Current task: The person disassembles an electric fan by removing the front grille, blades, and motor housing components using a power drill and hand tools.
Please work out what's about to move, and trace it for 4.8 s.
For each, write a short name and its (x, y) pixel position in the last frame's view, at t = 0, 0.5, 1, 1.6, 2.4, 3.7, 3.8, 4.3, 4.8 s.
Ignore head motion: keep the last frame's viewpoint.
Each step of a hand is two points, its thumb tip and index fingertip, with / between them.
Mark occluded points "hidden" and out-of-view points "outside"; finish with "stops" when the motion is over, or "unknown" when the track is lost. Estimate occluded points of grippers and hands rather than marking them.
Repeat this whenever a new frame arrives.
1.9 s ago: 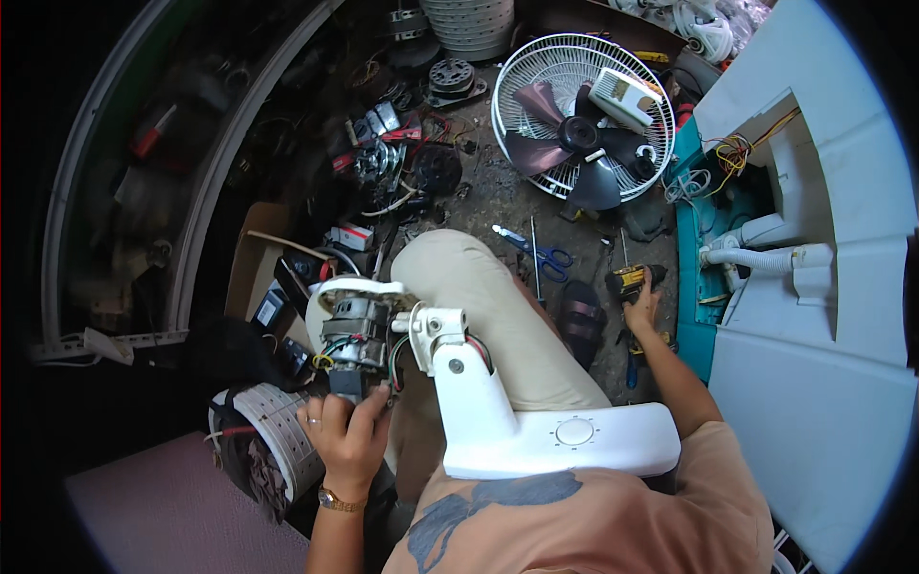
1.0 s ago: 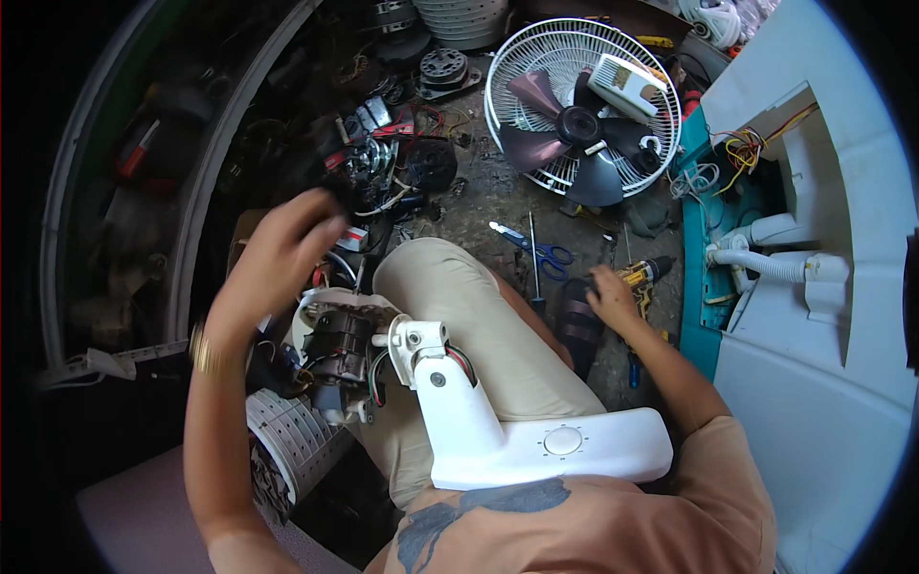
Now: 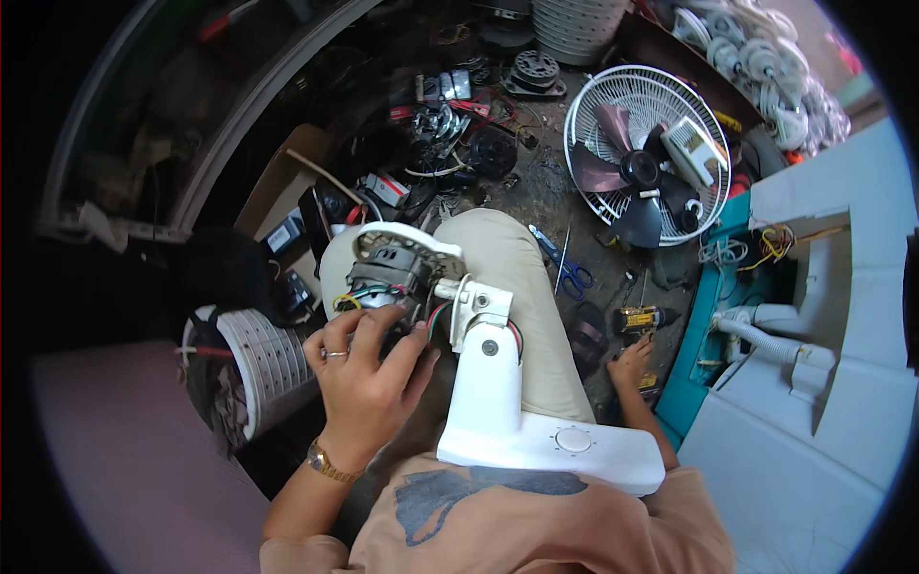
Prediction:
yellow and black cordless drill: (642, 330) (681, 319) (650, 300) (529, 370) (400, 438) (675, 407) (717, 378) (637, 328) (633, 320)
fan motor with white mounting plate: (392, 276) (367, 311) (371, 310) (364, 311) (370, 306) (379, 289) (383, 285) (387, 307) (387, 307)
left hand: (423, 364)/(420, 335) (397, 436)/(401, 411) (396, 390)/(400, 369) (394, 373)/(405, 370) (405, 371)/(415, 365) (479, 314)/(475, 296) (479, 315)/(474, 301) (454, 198)/(452, 191) (446, 206)/(451, 201)
right hand: (615, 360)/(649, 332) (673, 332)/(692, 305) (659, 358)/(686, 275) (608, 418)/(600, 357) (523, 451)/(507, 346) (647, 375)/(646, 307) (676, 368)/(676, 307) (619, 336)/(607, 300) (612, 344)/(613, 311)

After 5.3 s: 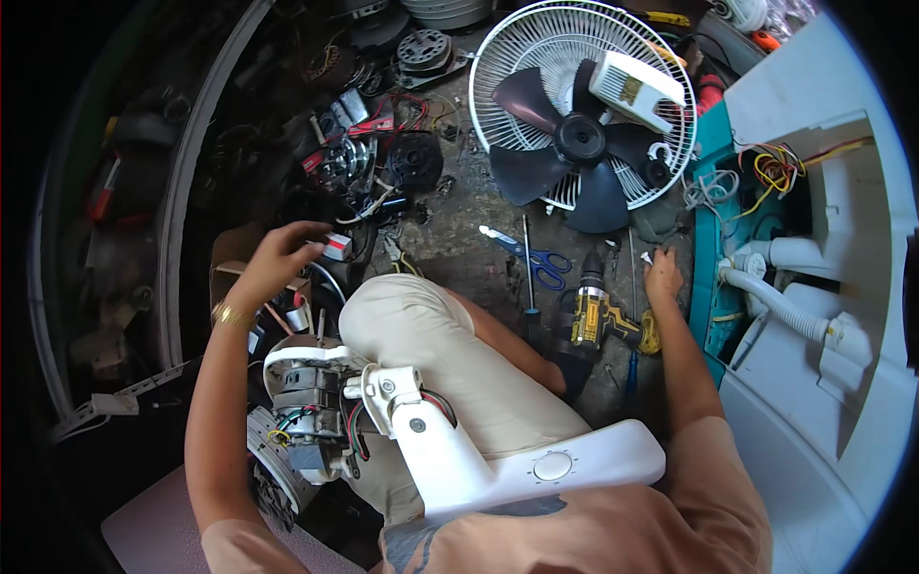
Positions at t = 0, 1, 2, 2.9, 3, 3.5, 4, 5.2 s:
fan motor with white mounting plate: (309, 403) (322, 387) (321, 379) (342, 380) (343, 386) (272, 481) (263, 404) (396, 325)
white fan base with neck and dial: (503, 476) (503, 476) (494, 493) (504, 489) (509, 484) (481, 531) (443, 502) (491, 355)
small white plastic knob: (648, 258) hidden hidden hidden hidden (432, 216) stops
left hand: (320, 250)/(328, 232) (354, 476)/(345, 469) (343, 465)/(342, 466) (278, 392)/(285, 364) (275, 388)/(286, 375) (209, 524)/(204, 486) (200, 446)/(210, 432) (356, 338)/(356, 333)
right hand: (650, 269)/(659, 252) (604, 303)/(633, 279) (373, 470)/(330, 446) (402, 468)/(425, 378) (418, 460)/(431, 391) (361, 540)/(366, 458) (309, 451)/(329, 370) (426, 311)/(456, 299)

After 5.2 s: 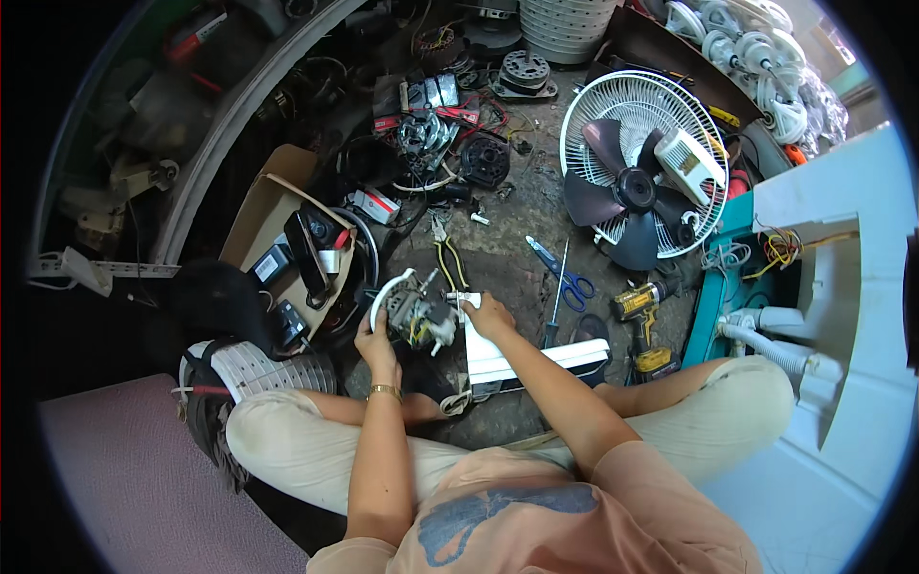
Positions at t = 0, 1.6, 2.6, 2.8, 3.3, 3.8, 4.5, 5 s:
fan motor with white mounting plate: (416, 310) (399, 267) (397, 265) (398, 269) (397, 276) (408, 279) (417, 284) (445, 318)
white fan base with neck and dial: (510, 360) (514, 346) (514, 346) (514, 346) (514, 346) (514, 346) (518, 344) (530, 366)
black metal motor part: hidden (496, 243) (487, 263) (493, 266) (469, 281) (485, 267) (479, 208) (479, 208)
left hand: (382, 311)/(380, 306) (383, 301)/(387, 296) (399, 297)/(397, 293) (403, 298)/(401, 293) (393, 296)/(395, 292) (394, 301)/(395, 298) (403, 300)/(398, 294) (428, 320)/(436, 314)
right hand: (459, 303)/(484, 300) (518, 253)/(506, 230) (514, 272)/(496, 243) (519, 269)/(498, 242) (498, 287)/(473, 261) (504, 280)/(486, 245) (499, 325)/(520, 320) (506, 342)/(525, 338)

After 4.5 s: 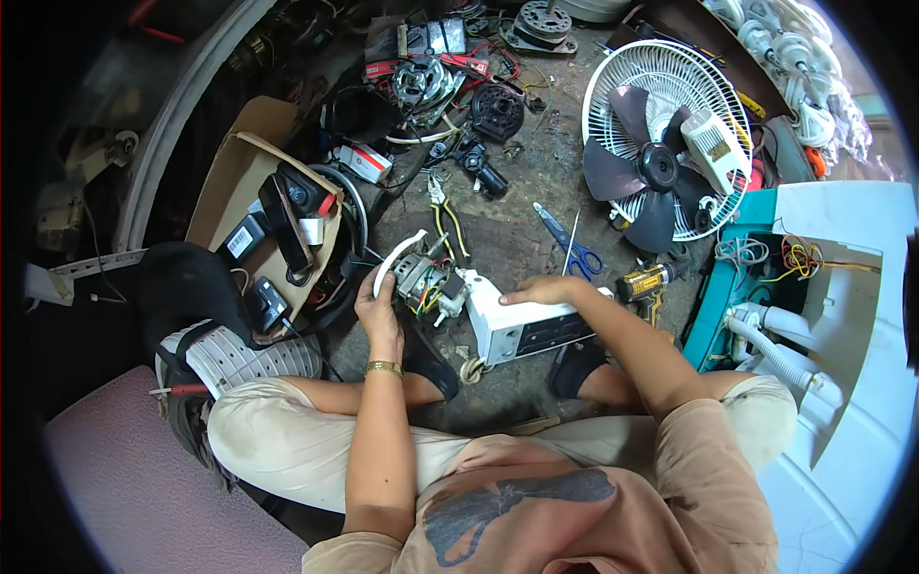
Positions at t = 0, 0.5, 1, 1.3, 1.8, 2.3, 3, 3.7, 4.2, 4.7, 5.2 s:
fan motor with white mounting plate: (418, 278) (456, 326) (439, 309) (454, 302) (422, 285) (391, 313) (391, 313) (393, 303) (393, 288) (410, 279) (399, 285)
white fan base with neck and dial: (520, 324) (533, 350) (529, 347) (529, 347) (527, 352) (513, 359) (486, 378) (510, 389) (511, 377) (521, 382) (521, 382)
left hand: (392, 275)/(386, 268) (421, 299)/(430, 292) (408, 275)/(390, 276) (421, 271)/(416, 269) (392, 236)/(410, 242) (451, 291)/(465, 286) (431, 272)/(439, 272) (421, 292)/(419, 285) (415, 269)/(382, 281) (424, 280)/(404, 312) (393, 266)/(381, 283)
right hand: (500, 304)/(519, 294) (508, 324)/(526, 317) (544, 298)/(555, 294) (580, 294)/(591, 287) (487, 340)/(523, 297) (508, 371)/(499, 329) (479, 375)/(491, 337) (505, 386)/(520, 350) (502, 383)/(520, 341) (500, 377)/(527, 344) (454, 310)/(456, 303)

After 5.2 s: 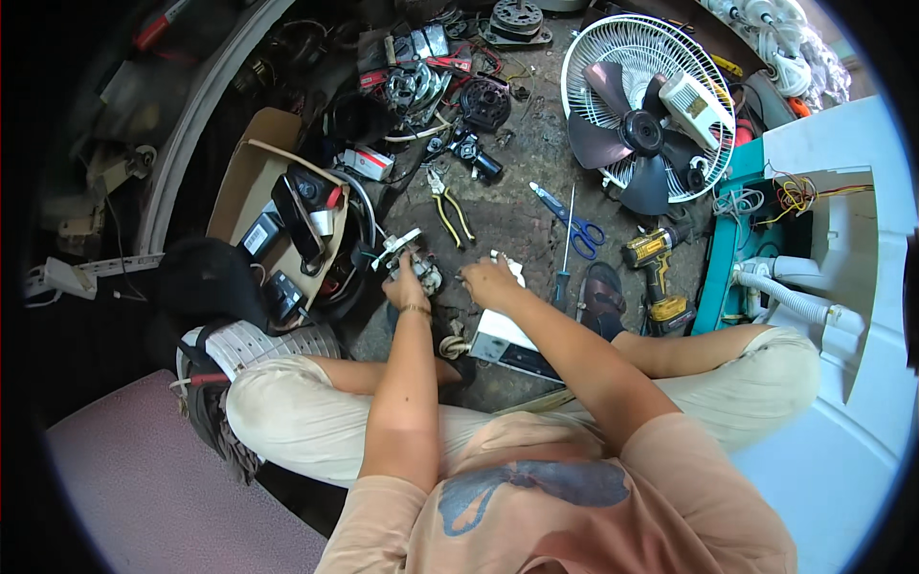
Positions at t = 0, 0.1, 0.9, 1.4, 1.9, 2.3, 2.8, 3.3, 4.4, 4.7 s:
fan motor with white mounting plate: (411, 264) (416, 261) (445, 262) (438, 274) (434, 245) (445, 245) (438, 238) (448, 244) stops
blue-handled scissors: (570, 224) (570, 224) (570, 224) (570, 224) (570, 224) (570, 224) (570, 224) (570, 224) (613, 213) (581, 209)
left hand: (406, 252)/(396, 272) (407, 253)/(404, 266) (450, 250)/(404, 266) (418, 250)/(426, 257) (398, 261)/(424, 239) (407, 255)/(432, 236) (400, 255)/(414, 254) (491, 272)/(498, 273) stops
right hand: (466, 287)/(468, 281) (472, 283)/(472, 285) (479, 287)/(481, 292) (483, 287)/(483, 290) (506, 279)/(500, 284) (505, 270)/(508, 271) (494, 267)/(494, 273) (534, 224)/(535, 216) (612, 233)/(617, 228) (594, 199)/(592, 186)

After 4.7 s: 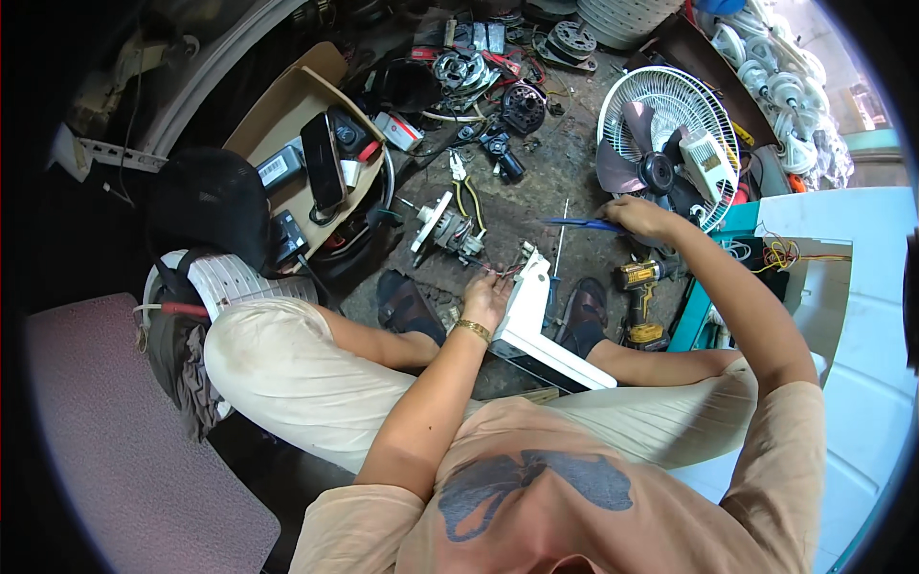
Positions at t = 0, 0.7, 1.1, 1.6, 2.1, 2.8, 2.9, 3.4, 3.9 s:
white fan base with neck and dial: (533, 342) (533, 342) (533, 342) (531, 333) (541, 315) (757, 142) (731, 148) (684, 153) (686, 169)
white fan grille holding dark blades and cover: (666, 155) (666, 155) (666, 155) (666, 155) (666, 155) (666, 155) (666, 155) (664, 153) (646, 164)
blue-handled scissors: (592, 224) (521, 239) (517, 241) (554, 207) (559, 239) stops
left hand: (490, 273)/(489, 266) (491, 273)/(493, 272) (491, 275)/(494, 275) (516, 263)/(516, 274) (504, 281)/(486, 246) (595, 148)/(578, 124) (585, 150)/(568, 134) (588, 143)/(576, 143) (583, 156)/(585, 154)
right hand: (607, 217)/(604, 206) (537, 257)/(527, 231) (542, 255)/(527, 233) (567, 231)/(562, 198) (562, 311)/(549, 272) (725, 159)/(747, 136) (702, 169)/(725, 148) (697, 226)/(711, 226) (681, 236)/(671, 236)

